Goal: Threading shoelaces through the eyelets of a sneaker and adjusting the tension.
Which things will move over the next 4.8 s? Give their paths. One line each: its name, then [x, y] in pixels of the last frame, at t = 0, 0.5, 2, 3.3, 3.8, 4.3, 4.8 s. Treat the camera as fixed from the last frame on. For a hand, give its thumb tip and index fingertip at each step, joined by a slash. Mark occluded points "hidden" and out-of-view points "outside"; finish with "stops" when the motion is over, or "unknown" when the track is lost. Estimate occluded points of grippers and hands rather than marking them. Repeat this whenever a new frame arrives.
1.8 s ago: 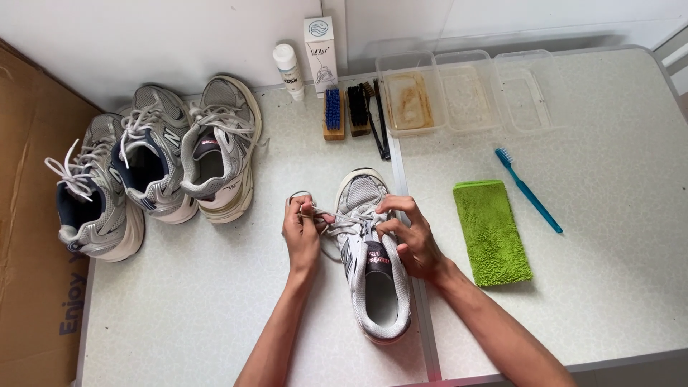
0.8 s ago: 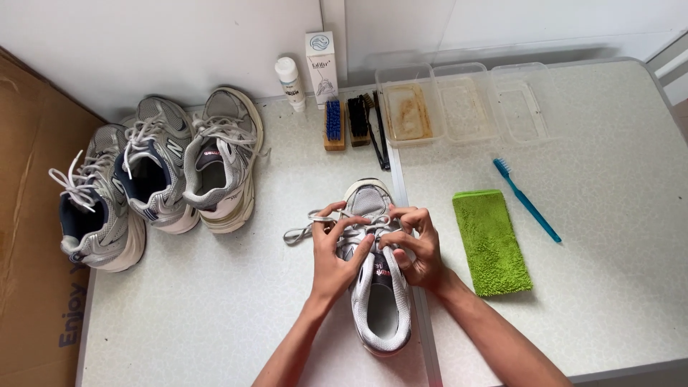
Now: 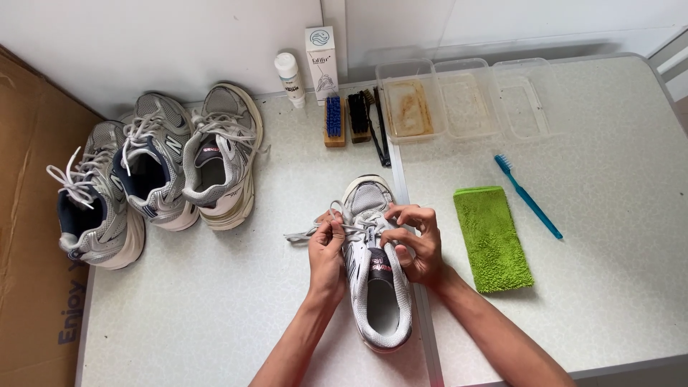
light grey shoelace: [346, 228] [344, 227] [344, 225] [340, 224] [338, 230] [343, 230] [361, 224]
left hand: [337, 219]/[346, 226] [342, 219]/[349, 222] [332, 220]/[327, 232] [325, 216]/[332, 217] [332, 217]/[322, 235] [308, 210]/[298, 202] [372, 263]/[336, 197]
right hand: [398, 249]/[382, 245] [408, 251]/[390, 244] [410, 251]/[389, 245] [401, 246]/[386, 245] [380, 231]/[374, 226] [385, 220]/[385, 228] [388, 225]/[387, 228]

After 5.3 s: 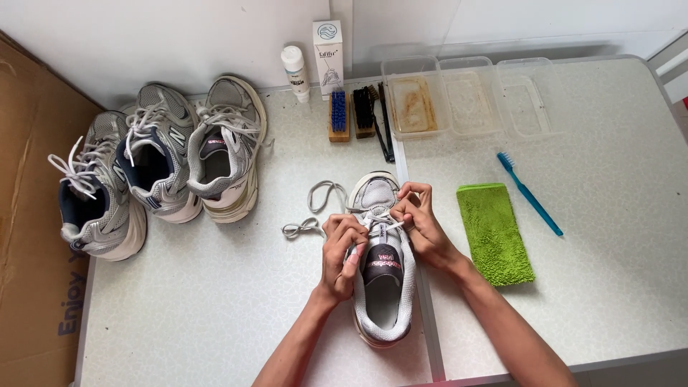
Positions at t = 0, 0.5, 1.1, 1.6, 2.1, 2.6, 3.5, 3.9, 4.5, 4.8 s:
light grey shoelace: [372, 219] [369, 219] [377, 219] [379, 219] [374, 220] [374, 219] [374, 219] [383, 223] [386, 219] [376, 220]
right hand: [405, 215]/[403, 223] [387, 228]/[386, 222] [385, 236]/[386, 197] [413, 206]/[403, 209] [385, 227]/[384, 227] [402, 224]/[387, 238] [388, 226]/[382, 221] [402, 213]/[403, 218] [417, 202]/[411, 198] [386, 224]/[385, 224]

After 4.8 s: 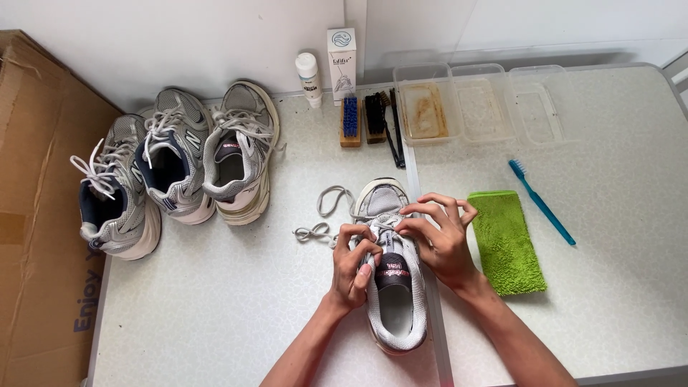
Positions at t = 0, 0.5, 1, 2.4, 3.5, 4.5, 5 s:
light grey shoelace: [387, 225] [402, 225] [388, 225] [384, 221] [404, 227] [401, 226] [396, 223]
right hand: [397, 228]/[396, 229] [440, 197]/[446, 203] [399, 231]/[401, 226] [401, 224]/[393, 217] [453, 196]/[450, 206] [430, 209]/[422, 218] [424, 223]/[419, 195]

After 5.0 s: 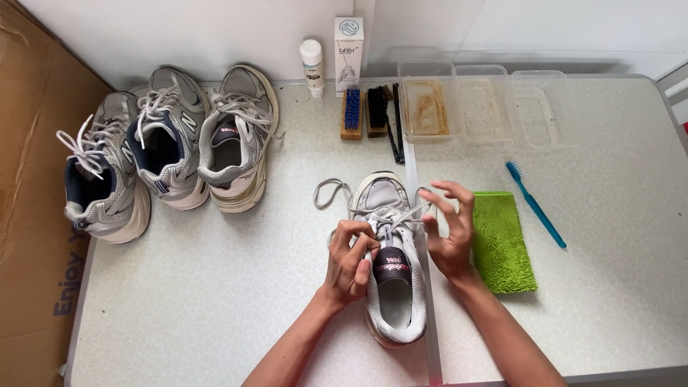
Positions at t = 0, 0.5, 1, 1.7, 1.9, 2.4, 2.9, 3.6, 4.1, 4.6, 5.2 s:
light grey shoelace: [396, 218] [391, 219] [396, 218] [393, 218] [391, 219] [397, 217] [388, 217] [382, 224] [387, 222] [381, 226] [378, 228]
left hand: [367, 263]/[373, 257] [368, 262]/[375, 256] [370, 264]/[375, 256] [368, 228]/[388, 225] [375, 239]/[383, 228] [374, 231]/[377, 231] [361, 215]/[364, 212] [364, 217]/[371, 232] [390, 233]/[379, 222] [368, 224]/[369, 235] [391, 243]/[379, 226]
right hand: [424, 220]/[420, 191] [407, 211]/[405, 222] [434, 208]/[422, 211] [404, 213]/[402, 218] [404, 214]/[402, 218] [434, 198]/[424, 207] [419, 210]/[415, 216] [416, 246]/[396, 247] stops

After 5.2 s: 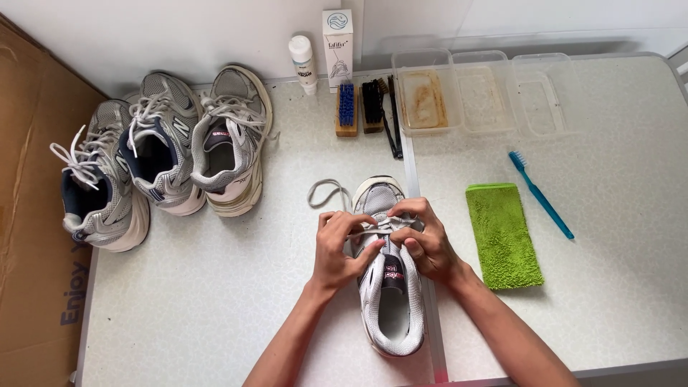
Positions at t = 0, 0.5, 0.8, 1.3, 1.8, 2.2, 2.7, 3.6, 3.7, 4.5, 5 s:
light grey shoelace: [375, 228] [367, 225] [363, 222] [382, 219] [361, 218] [376, 220] [384, 218] [382, 214] [385, 215] [363, 217] [371, 222]
left hand: [389, 243]/[377, 225] [337, 213]/[348, 226] [304, 204]/[322, 212] [387, 234]/[373, 205] [332, 195]/[338, 212] [368, 213]/[376, 211] [384, 227]/[384, 231] [393, 223]/[389, 197] [391, 220]/[380, 222] [314, 203]/[328, 221] [353, 204]/[364, 223]

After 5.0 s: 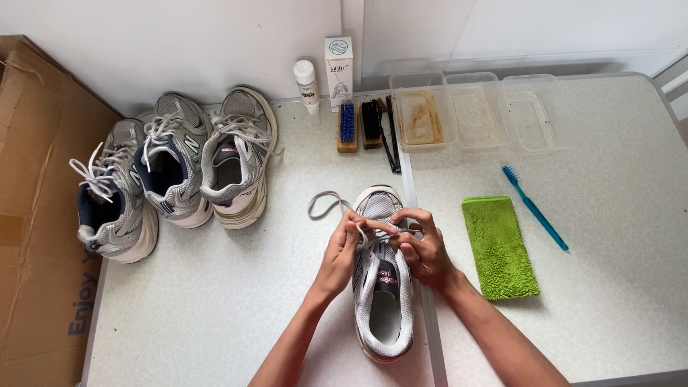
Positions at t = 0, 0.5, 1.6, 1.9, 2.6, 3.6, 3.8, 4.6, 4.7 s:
left hand: [351, 215]/[363, 233] [387, 242]/[379, 233] [352, 220]/[362, 240] [347, 221]/[357, 240] [340, 225]/[341, 256] [329, 231]/[328, 260] [366, 269]/[350, 285] [381, 246]/[355, 200] [375, 242]/[353, 202]
right hand: [405, 247]/[393, 248] [405, 247]/[393, 248] [412, 247]/[402, 251] [412, 248]/[402, 251] [412, 249]/[401, 250] [408, 246]/[398, 250] [409, 245]/[397, 248] [378, 232]/[379, 231] [374, 232]/[376, 229]

